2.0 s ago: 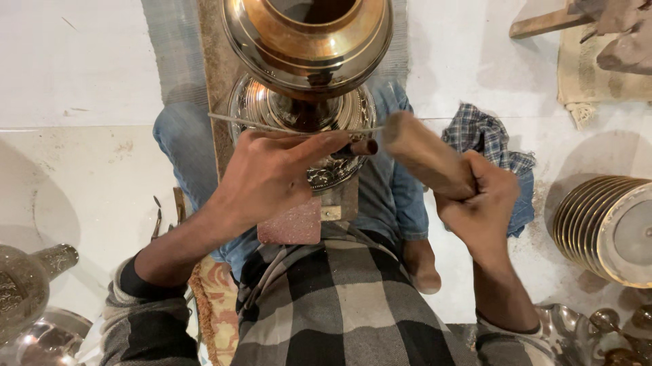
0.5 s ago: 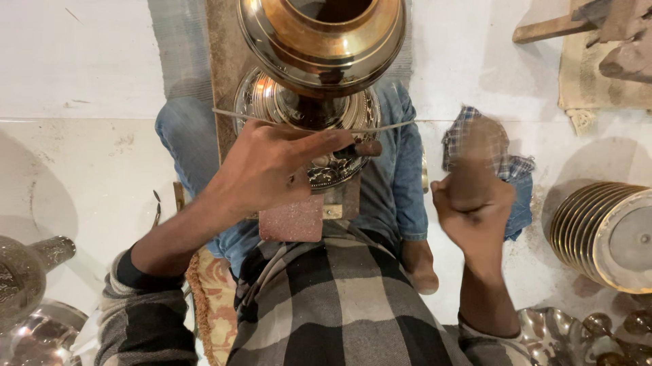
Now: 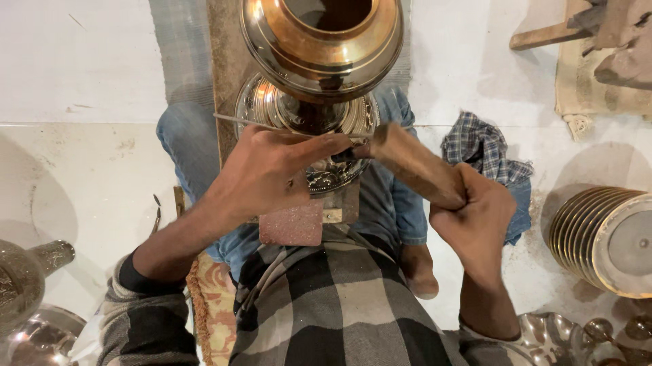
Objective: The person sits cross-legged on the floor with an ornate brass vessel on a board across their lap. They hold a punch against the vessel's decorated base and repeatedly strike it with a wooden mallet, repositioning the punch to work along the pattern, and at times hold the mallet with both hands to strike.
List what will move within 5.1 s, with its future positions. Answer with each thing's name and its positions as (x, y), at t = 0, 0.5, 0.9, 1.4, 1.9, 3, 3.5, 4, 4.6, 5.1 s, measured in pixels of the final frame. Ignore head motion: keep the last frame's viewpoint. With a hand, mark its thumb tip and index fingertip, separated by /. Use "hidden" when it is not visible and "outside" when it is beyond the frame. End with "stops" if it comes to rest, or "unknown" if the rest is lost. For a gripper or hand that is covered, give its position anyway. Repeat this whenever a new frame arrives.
wooden mallet: (421, 168) (503, 164) (428, 162) (492, 171) (478, 178) (422, 172) (468, 186) (478, 195) (472, 200) (405, 171)
dark metal punch: (356, 151) (356, 153) (361, 154) (359, 157) (360, 158) (364, 160) (365, 163) (365, 167) (366, 168) (348, 163)
left hand: (301, 162)/(342, 137) (299, 158)/(344, 139) (301, 161)/(346, 136) (299, 161)/(345, 141) (298, 159)/(348, 139) (299, 155)/(351, 145) (304, 157)/(354, 147) (308, 157)/(356, 151) (302, 159)/(356, 150) (293, 162)/(336, 144)
right hand: (439, 198)/(446, 192) (422, 190)/(439, 189) (445, 190)/(453, 188) (431, 182)/(443, 183) (437, 181)/(443, 185) (435, 204)/(444, 195) (424, 193)/(433, 212) (422, 202)/(433, 205) (420, 201)/(428, 210) (394, 197)/(402, 188)

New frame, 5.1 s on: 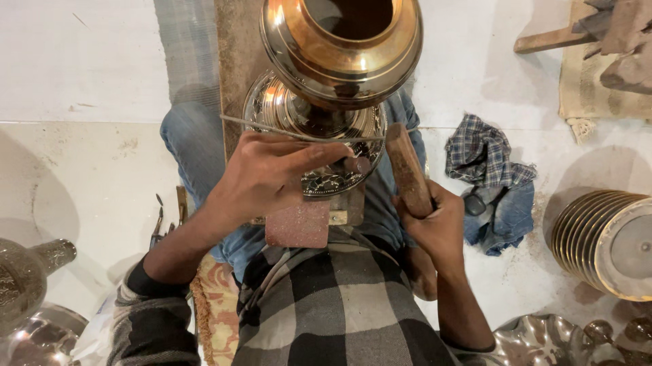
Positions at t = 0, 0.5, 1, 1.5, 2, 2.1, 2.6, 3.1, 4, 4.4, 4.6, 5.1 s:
wooden mallet: (409, 173) (416, 173) (417, 180) (427, 181) (428, 171) (484, 176) (494, 199) (482, 208) (498, 188) (548, 213) (445, 178) (481, 176)
dark metal punch: (354, 165) (358, 163) (359, 164) (368, 164) (370, 159) (370, 162) (373, 163) (368, 167) (376, 161) (373, 156) (365, 154) (378, 156)
left hand: (298, 163)/(342, 146) (300, 159)/(353, 144) (302, 156)/(352, 148) (302, 157)/(352, 150) (301, 162)/(353, 147) (303, 162)/(356, 148) (306, 159)/(360, 147) (305, 146)/(360, 141) (316, 151)/(370, 144) (318, 147)/(369, 137) (322, 143)/(372, 141) (321, 144)/(376, 138)
right hand: (397, 198)/(405, 189) (428, 197)/(430, 195) (431, 207)/(442, 202) (435, 207)/(444, 206) (442, 196)/(450, 197) (426, 188)/(435, 194) (433, 192)/(445, 196) (419, 208)/(430, 211) (438, 201)/(449, 200) (450, 205)/(469, 209) (459, 202)/(471, 200) (441, 198)/(455, 197)

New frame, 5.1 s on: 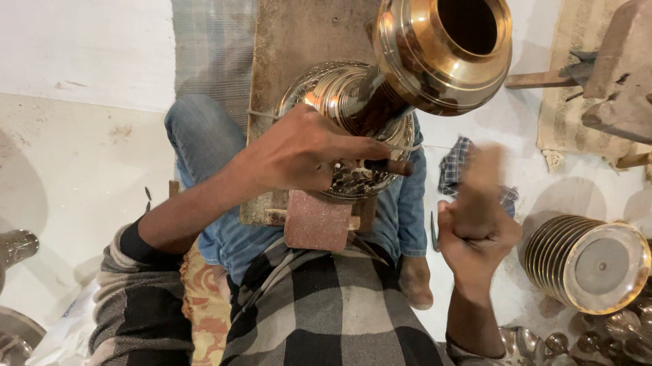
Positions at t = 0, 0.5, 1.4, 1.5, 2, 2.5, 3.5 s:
wooden mallet: (479, 193) (434, 179) (506, 205) (555, 246) (552, 244) (469, 195) (494, 221)
dark metal punch: (389, 167) (383, 167) (399, 168) (401, 168) (401, 167) (403, 172) (407, 178)
left hand: (332, 150)/(390, 149) (333, 151)/(392, 150) (348, 146)/(398, 151) (345, 145)/(399, 152) (346, 144)/(403, 152) (344, 146)/(405, 156) (355, 146)/(411, 166)
right hand: (440, 212)/(454, 212) (442, 206)/(455, 202) (455, 210)/(472, 212) (459, 210)/(475, 214) (450, 207)/(463, 209) (450, 213)/(456, 219) (451, 227)/(467, 226)

